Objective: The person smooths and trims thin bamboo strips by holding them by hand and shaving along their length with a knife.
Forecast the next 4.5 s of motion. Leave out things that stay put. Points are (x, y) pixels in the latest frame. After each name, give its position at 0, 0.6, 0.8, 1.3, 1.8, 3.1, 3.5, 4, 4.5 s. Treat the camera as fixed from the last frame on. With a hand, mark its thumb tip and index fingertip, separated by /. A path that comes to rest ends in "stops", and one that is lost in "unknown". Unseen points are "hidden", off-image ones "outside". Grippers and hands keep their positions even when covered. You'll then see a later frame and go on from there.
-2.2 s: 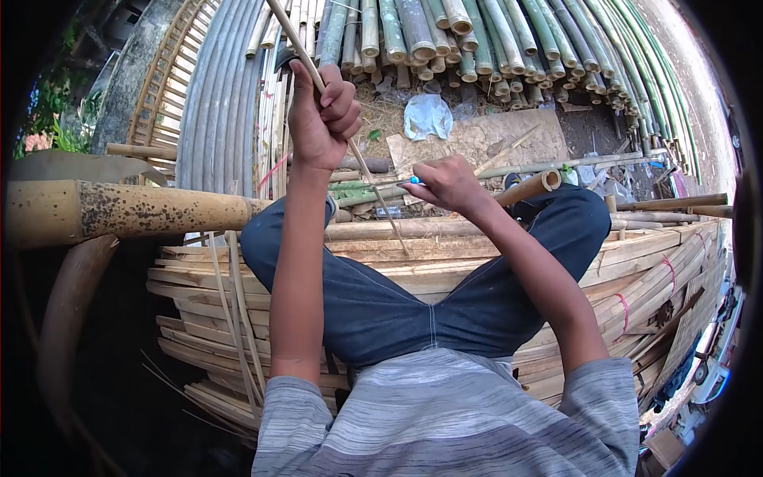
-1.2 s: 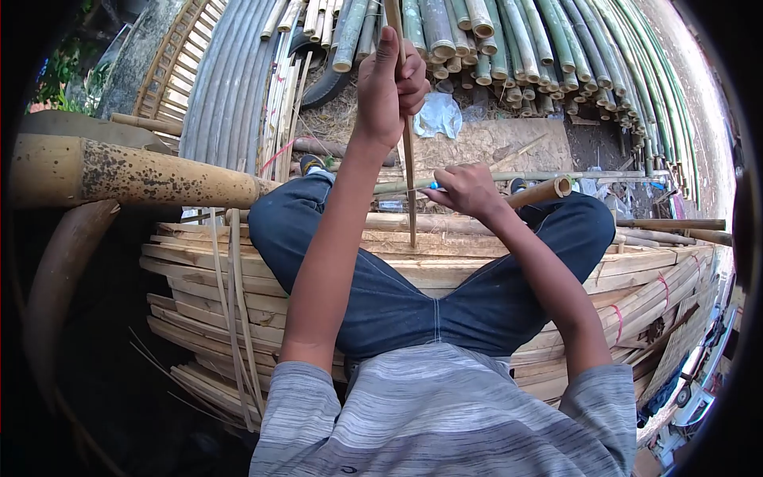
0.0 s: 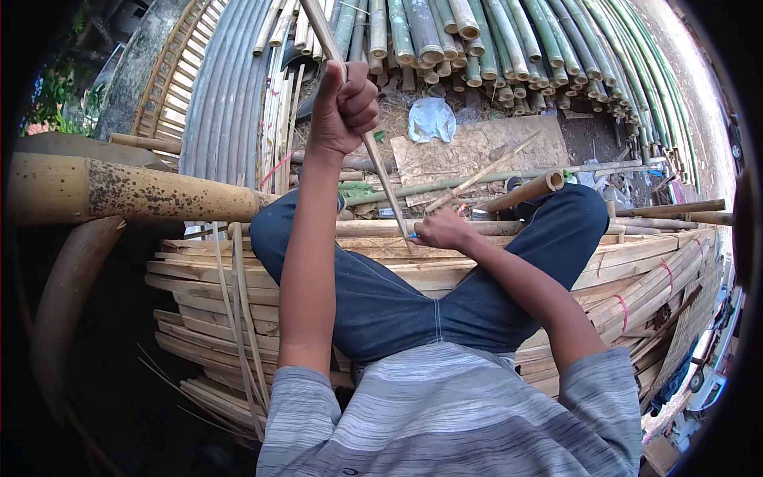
thin flat bamboo strip: (368, 141) (359, 133) (370, 126) (357, 119) (385, 141) (361, 114) (397, 124) (382, 120) (384, 126)
knife with blue handle: (411, 236) (402, 219) (414, 238) (414, 226) (413, 231) (406, 208) (407, 231) (422, 201) (409, 213)
left hand: (320, 57)/(339, 99) (305, 57)/(322, 94) (324, 45)/(336, 83) (326, 39)/(332, 74) (350, 49)/(359, 93) (319, 32)/(330, 67) (355, 31)/(364, 72) (346, 30)/(355, 66) (346, 36)/(358, 76)
right hand: (411, 238)/(431, 229) (403, 228)/(421, 221) (412, 239)/(428, 230) (411, 231)/(430, 223) (414, 240)/(429, 229) (406, 215)/(421, 211) (412, 237)/(426, 227) (418, 206)/(433, 203) (409, 225)/(425, 217)

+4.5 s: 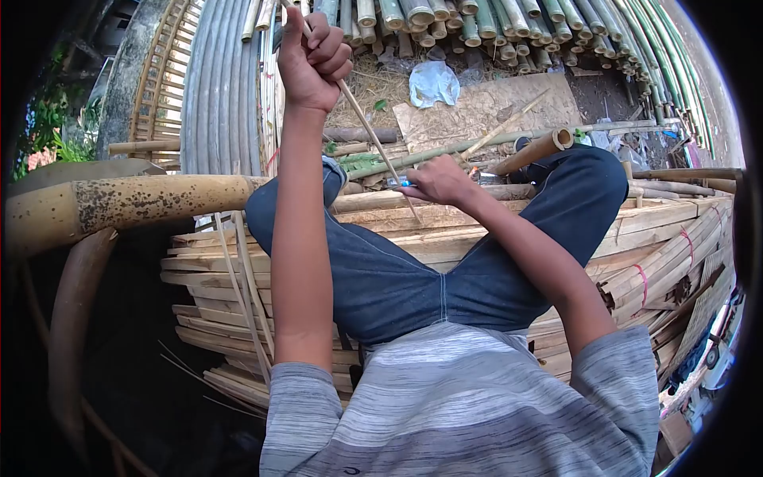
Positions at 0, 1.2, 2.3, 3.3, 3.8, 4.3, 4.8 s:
thin flat bamboo strip: (347, 93) (343, 91) (324, 96) (342, 90) (349, 92) (335, 98) (331, 95)
knife with blue handle: (404, 182) (414, 205) (412, 186) (409, 202) (411, 201) (409, 193) (404, 182)
left hand: (286, 7)/(310, 45) (278, 8)/(304, 47) (254, 21)/(279, 53) (276, 8)/(299, 46) (285, 4)/(309, 45) (265, 17)/(292, 55) (267, 18)/(292, 54)
right hand: (404, 195)/(423, 185) (414, 210)/(430, 198) (410, 195)/(427, 185) (410, 206)/(428, 195) (407, 203)/(425, 195) (406, 200)/(425, 191) (402, 192)/(423, 186)

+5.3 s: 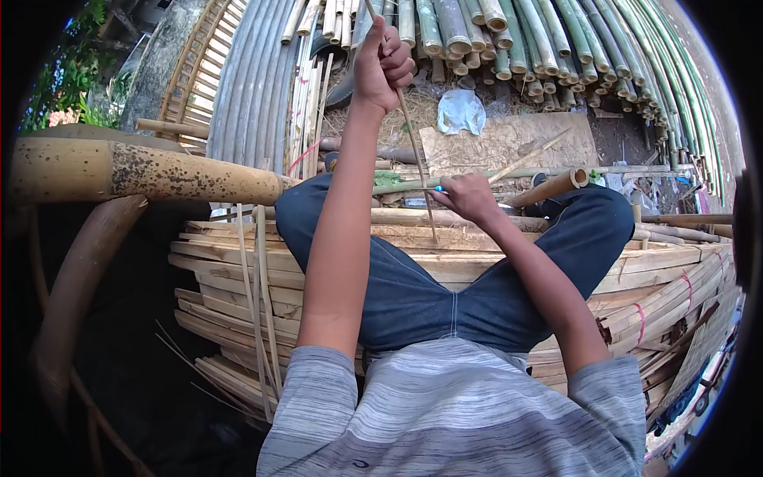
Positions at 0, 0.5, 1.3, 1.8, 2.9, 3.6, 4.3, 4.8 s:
thin flat bamboo strip: (402, 100) (400, 117) (399, 117) (375, 171) (380, 96) (405, 157) (408, 150) (403, 150)
knife with blue handle: (433, 187) (436, 230) (482, 180) (420, 213) (446, 163) stops
left hand: (373, 15)/(383, 53) (363, 24)/(373, 64) (354, 30)/(369, 69) (286, 108)/(332, 138) (430, 369)/(446, 340) (439, 464)/(397, 464) (458, 469)/(412, 474) (466, 457)/(421, 469)
right hand: (431, 206)/(451, 200) (435, 230)/(453, 223) (482, 185)/(493, 191) (428, 221)/(422, 235) (419, 184)/(441, 184) stops

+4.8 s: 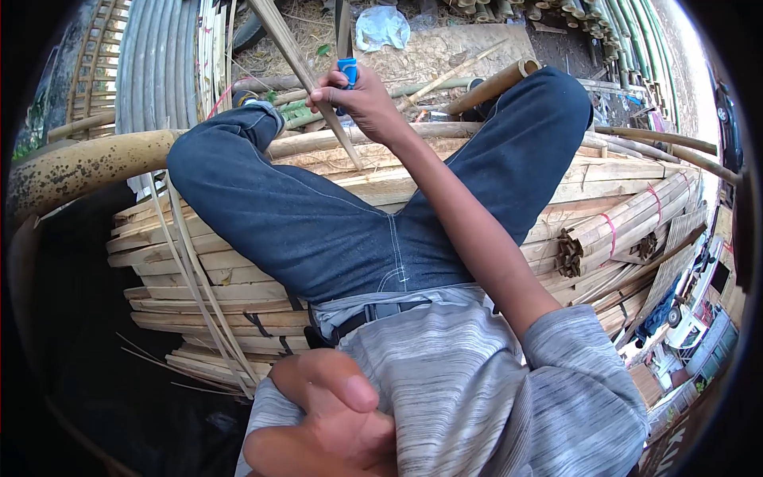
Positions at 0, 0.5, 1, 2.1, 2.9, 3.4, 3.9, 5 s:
thin flat bamboo strip: (290, 50) (287, 56) (286, 55) (287, 9) (245, 6) outside outside (337, 88)
knife with blue handle: (346, 60) (344, 62) (343, 62) (349, 57) (348, 66) (367, 56) (378, 45) (393, 43)
left hand: outside outside outside (303, 441)/(324, 380) unknown
right hand: (315, 95)/(345, 86) (313, 95)/(342, 89) (312, 97)/(341, 90) (319, 91)/(347, 82) (318, 98)/(354, 91) (348, 58)/(349, 75) (366, 46)/(368, 71) (365, 55)/(377, 58)

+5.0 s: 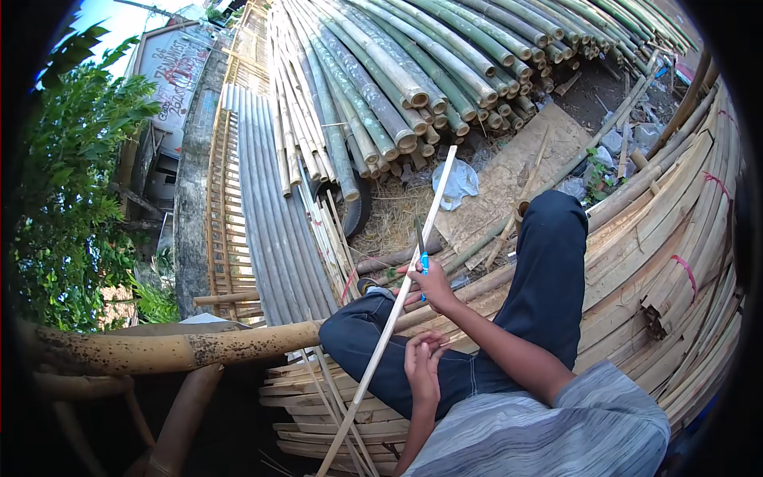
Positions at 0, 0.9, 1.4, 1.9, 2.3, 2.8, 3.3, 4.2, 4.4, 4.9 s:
thin flat bamboo strip: (401, 298) (325, 286) (365, 269) (356, 290) (366, 290) (371, 303) (369, 299) (393, 297) (379, 298) (373, 300)
knife with blue handle: (423, 255) (348, 273) (368, 224) (366, 269) (373, 276) (371, 249) (371, 255) (376, 197) (381, 223) (380, 191)
left hand: (410, 345)/(418, 331) (344, 345)/(359, 355) (378, 334)/(390, 334) (351, 295)/(364, 302) (369, 298)/(384, 308) (371, 316)/(386, 326) (371, 313)/(386, 324) (390, 309)/(402, 323) (378, 306)/(392, 320) (373, 312)/(388, 324)
right hand: (410, 271)/(418, 269) (350, 278)/(354, 264) (355, 234)/(365, 246) (367, 277)/(369, 258) (380, 267)/(390, 263) (380, 264)/(389, 257) (377, 258)/(387, 254) (383, 199)/(392, 199) (388, 226)/(399, 223) (384, 191)/(394, 190)

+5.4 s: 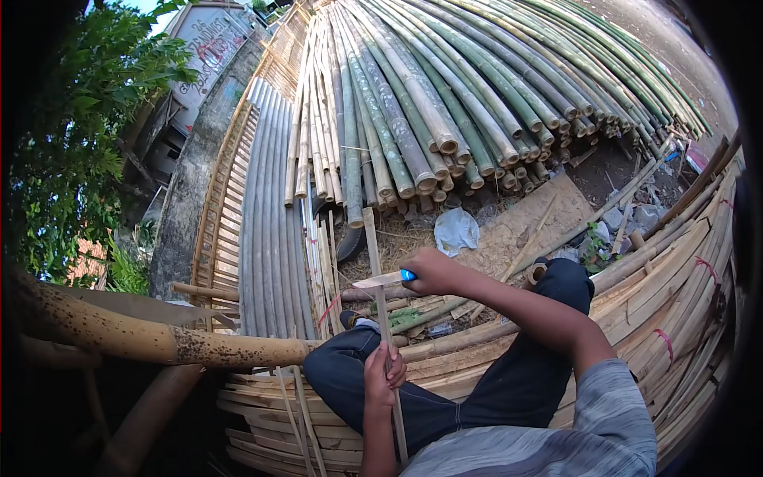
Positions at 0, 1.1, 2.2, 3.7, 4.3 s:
thin flat bamboo strip: (385, 332) (393, 346) (388, 321) (385, 343) (391, 341)
knife with blue handle: (402, 275) (400, 276) (398, 313) (399, 278) (404, 294)
left hand: (379, 341)/(393, 357) (392, 356)/(405, 370) (381, 334)/(397, 351) (384, 356)/(396, 371) (390, 351)/(403, 367)
right hand: (403, 282)/(413, 278) (409, 276)/(417, 275) (408, 309)/(411, 304) (405, 275)/(411, 272) (412, 292)/(419, 289)

